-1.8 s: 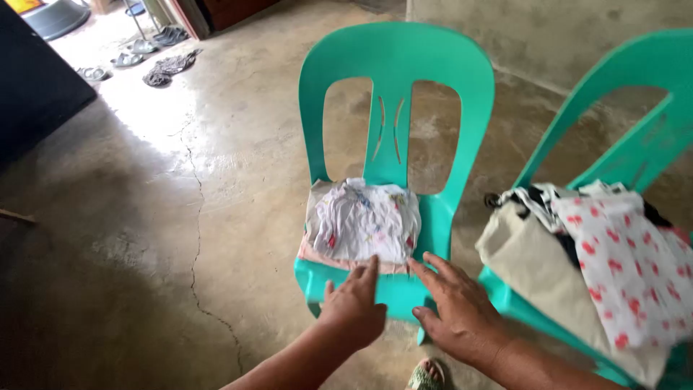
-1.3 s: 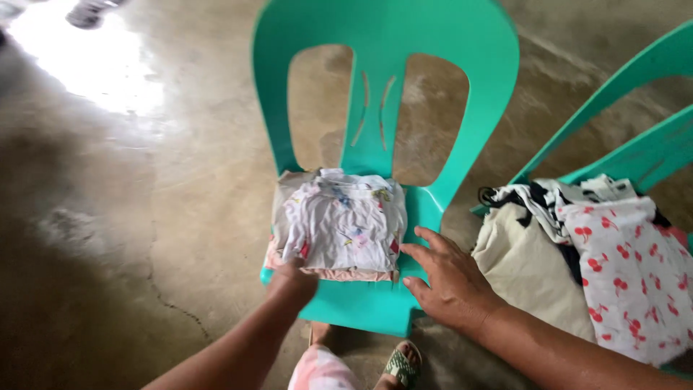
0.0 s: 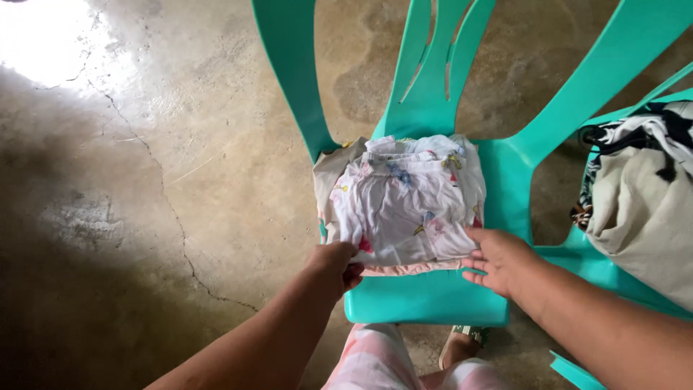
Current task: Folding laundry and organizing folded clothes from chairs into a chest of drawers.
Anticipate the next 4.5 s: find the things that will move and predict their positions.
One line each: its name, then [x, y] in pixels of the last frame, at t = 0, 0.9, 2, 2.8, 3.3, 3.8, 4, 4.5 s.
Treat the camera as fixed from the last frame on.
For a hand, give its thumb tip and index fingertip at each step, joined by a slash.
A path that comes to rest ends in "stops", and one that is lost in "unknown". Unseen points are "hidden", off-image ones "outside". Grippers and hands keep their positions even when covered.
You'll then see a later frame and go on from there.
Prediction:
white cartoon-print shorts: [407, 206] outside stops
black-and-white Mickey Mouse shorts: [644, 132] [644, 132] outside [664, 224] [659, 222] [664, 264] [660, 263] [669, 267]
left hand: [354, 249]/[355, 255] [607, 229]/[592, 217] outside [619, 289]/[573, 264] [669, 225]/[639, 219] outside/[692, 346] [625, 266]/[602, 249] [623, 217]/[622, 216]
right hand: [467, 228]/[470, 238] [661, 260]/outside outside outside outside outside outside outside

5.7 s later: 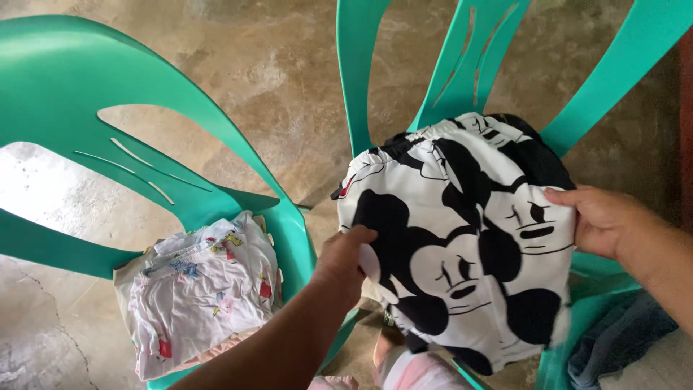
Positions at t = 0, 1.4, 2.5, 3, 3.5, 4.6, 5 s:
black-and-white Mickey Mouse shorts: [460, 238] [460, 239] [420, 233] [442, 246] [445, 206] [511, 232] [551, 160]
left hand: [371, 232]/[371, 230] [465, 209]/[452, 206] [356, 137]/[380, 130] [336, 233]/[337, 206] [288, 81]/[258, 36] [206, 81]/[256, 26] outside
right hand: [546, 191]/[532, 193] [512, 271]/[506, 247] [451, 186]/[443, 111] [578, 233]/[611, 234] [680, 163]/outside outside outside

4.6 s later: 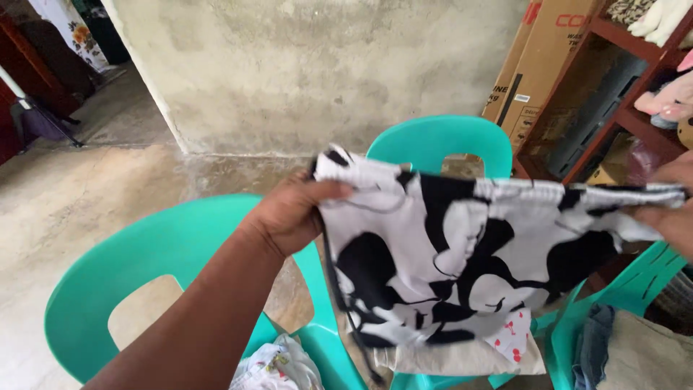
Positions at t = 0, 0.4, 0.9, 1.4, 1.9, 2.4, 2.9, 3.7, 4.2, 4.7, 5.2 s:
white cartoon-print shorts: [276, 369] [276, 369] [276, 369] [276, 369] [276, 369] [276, 369] [276, 369] outside outside [380, 233] [435, 277]
black-and-white Mickey Mouse shorts: [466, 249] [467, 217] [440, 302] [448, 277] [427, 291] [440, 290] [442, 302] stops
left hand: [349, 195]/[355, 178] [349, 144]/[349, 143] [319, 336]/[334, 322] [342, 233]/[345, 237] [361, 282]/[339, 295] [346, 302]/[337, 323] outside outside outside [283, 264]/[302, 249] [379, 304]/[376, 318]
right hand: [639, 201]/[648, 197] [612, 200]/[624, 185] [618, 386]/[609, 357] [544, 246]/[549, 242] [469, 289]/[486, 304] [498, 285]/[516, 286] [335, 360]/[330, 340] outside outside [494, 212]/[467, 210] [503, 323]/[508, 333]

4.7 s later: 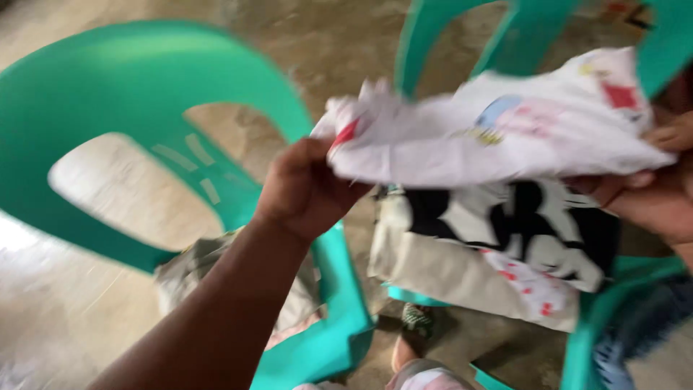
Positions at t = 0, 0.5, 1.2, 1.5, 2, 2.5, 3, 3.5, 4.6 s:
white cartoon-print shorts: [493, 130] [518, 202] [547, 177] [640, 226] outside hidden hidden hidden hidden
black-and-white Mickey Mouse shorts: [514, 227] [514, 227] [528, 214] [586, 263] outside outside hidden hidden outside
left hand: [324, 144]/[354, 127] [434, 213]/[424, 225] [423, 187]/[420, 191] [444, 183]/[472, 159] [639, 386]/[673, 360] outside unknown
right hand: outside/[643, 119] [582, 271]/[580, 281] [643, 198]/[610, 193] outside outside unknown

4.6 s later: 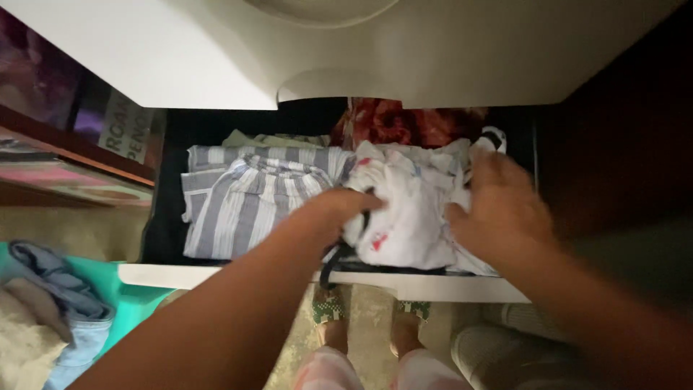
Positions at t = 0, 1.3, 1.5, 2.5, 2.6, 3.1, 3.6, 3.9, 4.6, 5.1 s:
white cartoon-print shorts: [417, 206] [435, 183] [441, 191] [411, 190] [411, 189] [419, 216] hidden hidden hidden hidden
black-and-white Mickey Mouse shorts: [357, 222] [373, 202] [384, 217] hidden hidden hidden hidden hidden hidden hidden
left hand: [388, 205]/[364, 209] [369, 221]/[364, 219] [365, 225]/[359, 219] [363, 240]/[386, 174] [367, 241]/[391, 180] [343, 275]/[328, 198] outside outside outside outside
right hand: [450, 212]/[486, 147] [373, 196]/[378, 178] [384, 195]/[386, 188] [453, 222]/[439, 157] [446, 225]/[438, 161] [359, 277]/[321, 196] outside outside unknown

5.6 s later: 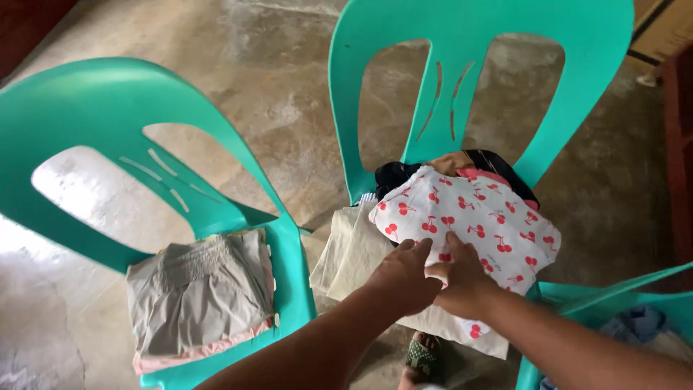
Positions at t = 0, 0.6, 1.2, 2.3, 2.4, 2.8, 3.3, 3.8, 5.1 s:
white cherry-print garment: [471, 227] [472, 225] [410, 193] [407, 255] [411, 259] [408, 261] [403, 255] [413, 259] [461, 137]
left hand: [435, 284]/[425, 239] [422, 268]/[416, 247] [382, 187]/[380, 177] [410, 342]/[450, 321] [413, 342]/[444, 308] [363, 292]/[338, 276] [336, 266]/[328, 265] [345, 274]/[334, 273] [334, 91]/[397, 128]
right hand: [426, 297]/[423, 269] [426, 287]/[457, 223] [390, 233]/[399, 183] [459, 306]/[479, 281] [471, 317]/[487, 297] [463, 324]/[478, 304] [436, 258]/[433, 239] [437, 314]/[433, 303] [622, 7]/[583, 13]

